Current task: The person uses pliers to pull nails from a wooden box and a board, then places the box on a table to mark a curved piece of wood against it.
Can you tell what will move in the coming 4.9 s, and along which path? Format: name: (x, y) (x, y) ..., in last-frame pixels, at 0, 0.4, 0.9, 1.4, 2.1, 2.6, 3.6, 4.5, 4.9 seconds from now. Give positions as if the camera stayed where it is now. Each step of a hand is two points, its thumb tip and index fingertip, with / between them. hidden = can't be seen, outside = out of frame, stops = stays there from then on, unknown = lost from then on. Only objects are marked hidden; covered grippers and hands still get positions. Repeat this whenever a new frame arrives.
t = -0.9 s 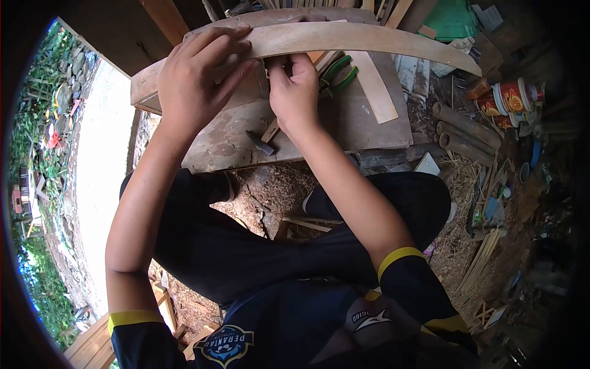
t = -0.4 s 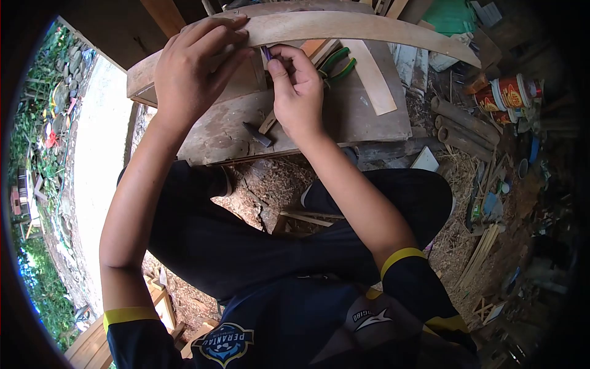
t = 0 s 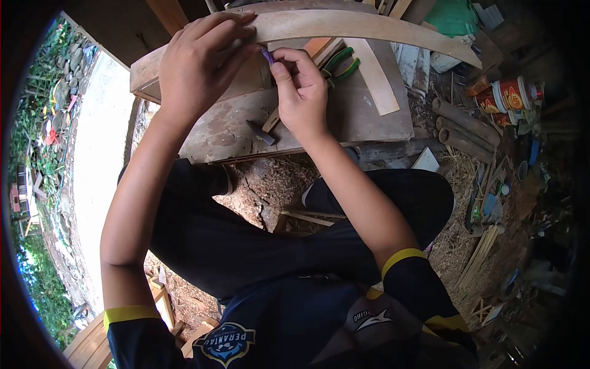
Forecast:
long plywood strip: (309, 23) (310, 24) (305, 23) (305, 21) (288, 20) outside (340, 38) (248, 65) (173, 20)
purple pen: (269, 58) (271, 57) (274, 58) (277, 60) (332, 108) stops
shallow wooden box with white bottom: (232, 76) (232, 76) (232, 76) (232, 76) (232, 76) (232, 76) (195, 95) (203, 95) (203, 95)
left hand: (250, 46)/(247, 32) (247, 47)/(244, 33) (249, 45)/(242, 32) (251, 47)/(243, 34) (240, 49)/(235, 25) (219, 51)/(120, 14) (207, 122)/(218, 90) (189, 112)/(176, 74) (139, 99)/(121, 80)
right hand: (274, 65)/(274, 58) (274, 48)/(271, 46) (274, 40)/(270, 37) (279, 67)/(278, 60) (328, 38)/(323, 10) (344, 10)/outside (320, 46)/(320, 18) (259, 85)/(244, 58) (332, 80)/(334, 69)

